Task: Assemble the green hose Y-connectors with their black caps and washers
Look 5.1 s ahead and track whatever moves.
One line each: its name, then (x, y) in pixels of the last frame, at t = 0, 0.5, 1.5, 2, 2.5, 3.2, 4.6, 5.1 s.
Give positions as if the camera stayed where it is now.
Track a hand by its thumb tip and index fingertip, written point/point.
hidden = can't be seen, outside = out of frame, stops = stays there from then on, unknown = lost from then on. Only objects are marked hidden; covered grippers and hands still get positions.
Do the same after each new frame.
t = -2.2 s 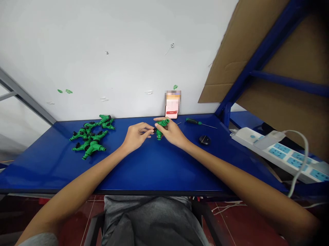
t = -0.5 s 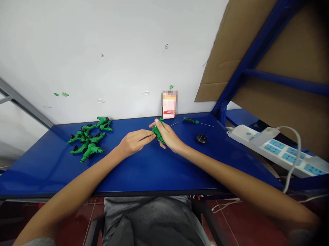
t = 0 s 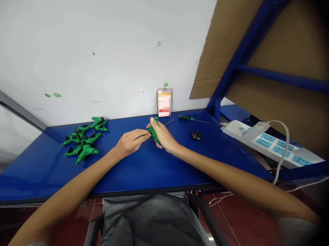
left hand: (146, 138)/(152, 139) (146, 137)/(151, 137) (152, 134)/(148, 133) (151, 133)/(149, 134) (151, 133)/(148, 132) (151, 133)/(149, 134) (149, 139)/(153, 140) (148, 139)/(152, 140)
right hand: (150, 117)/(147, 127) (151, 117)/(148, 126) (153, 120)/(151, 124) (150, 128)/(150, 126) (153, 119)/(149, 122) (150, 120)/(149, 124) (147, 117)/(149, 130) (148, 116)/(149, 129)

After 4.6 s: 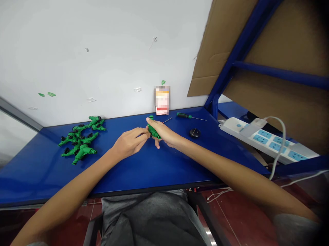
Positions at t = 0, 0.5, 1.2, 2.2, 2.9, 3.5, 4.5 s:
left hand: (147, 138)/(151, 138) (146, 138)/(150, 138) (146, 138)/(150, 139) (148, 138)/(150, 139) (152, 136)/(148, 133) (153, 134)/(146, 135) (151, 131)/(147, 135)
right hand: (144, 115)/(146, 128) (145, 114)/(147, 127) (147, 116)/(145, 124) (147, 115)/(147, 136) (147, 113)/(148, 132) (149, 115)/(148, 126) (149, 127)/(149, 124)

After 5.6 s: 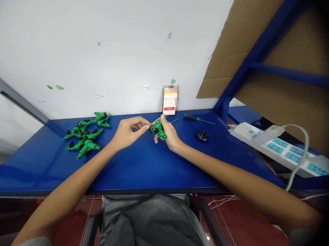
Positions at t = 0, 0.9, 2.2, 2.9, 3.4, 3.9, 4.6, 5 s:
purple and red screwdriver: (173, 121) (173, 121) (144, 113) (145, 115) (145, 115) stops
left hand: (150, 126)/(150, 127) (153, 129)/(153, 128) (136, 107)/(133, 106) (137, 109)/(134, 108) (137, 109)/(135, 108) (137, 110)/(134, 108) (139, 112)/(140, 103) (138, 110)/(140, 102)

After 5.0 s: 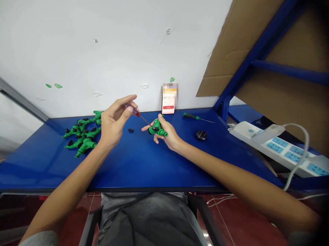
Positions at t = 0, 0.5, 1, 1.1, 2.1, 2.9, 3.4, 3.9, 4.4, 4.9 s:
purple and red screwdriver: (138, 115) (138, 116) (138, 117) (138, 117) (139, 116) (140, 117) (139, 117) (139, 120) (140, 122) (141, 123)
left hand: (134, 109)/(137, 100) (134, 110)/(139, 101) (135, 110)/(138, 102) (135, 110)/(138, 104) (137, 114)/(139, 102) (139, 115)/(141, 105) (132, 111)/(142, 103) (136, 120)/(141, 120) (139, 123)/(144, 122) (139, 123)/(145, 120)

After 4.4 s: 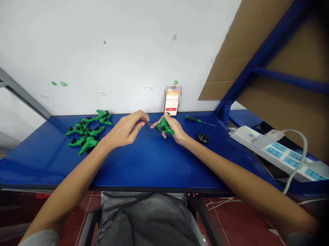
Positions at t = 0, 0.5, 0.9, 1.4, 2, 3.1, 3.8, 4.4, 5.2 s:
small black valve cap: (162, 128) (163, 128) (163, 127) (165, 126) (166, 126) (166, 125) (165, 130) (163, 135) (162, 134)
purple and red screwdriver: (145, 123) (146, 123) (146, 123) (147, 123) (148, 124) (148, 125) (152, 132) (154, 137) (153, 135)
left hand: (144, 123)/(148, 123) (145, 123)/(150, 121) (146, 125)/(152, 121) (147, 125)/(150, 124) (148, 123)/(147, 126) (150, 127)/(151, 126) (153, 134)/(149, 140) (155, 139)/(152, 146) (150, 138)/(150, 140)
right hand: (165, 109)/(160, 123) (165, 110)/(161, 123) (165, 109)/(161, 122) (166, 108)/(163, 120) (167, 107)/(164, 120) (168, 108)/(160, 121) (165, 112)/(160, 120) (159, 125)/(157, 124) (162, 122)/(158, 123)

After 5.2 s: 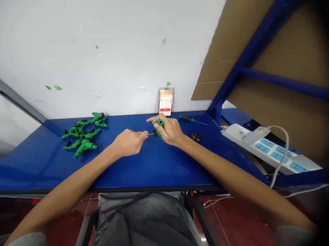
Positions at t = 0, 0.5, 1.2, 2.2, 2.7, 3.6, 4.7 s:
green hose Y-connector: (159, 129) (158, 128) (151, 129) (148, 133) (148, 133) (149, 129) (148, 130)
small black valve cap: hidden hidden (129, 130) (144, 128) stops
purple and red screwdriver: (146, 135) (145, 135) (127, 127) (134, 129) stops
left hand: (144, 138)/(144, 140) (144, 138)/(144, 139) (126, 126)/(130, 123) (142, 130)/(147, 126) (141, 131)/(147, 128) (143, 126)/(147, 125) (146, 127)/(143, 128)
right hand: (154, 122)/(151, 123) (153, 120)/(150, 122) (148, 118)/(150, 127) (142, 135)/(143, 132) (141, 134)/(142, 131) (147, 129)/(143, 124) (149, 132)/(141, 118)

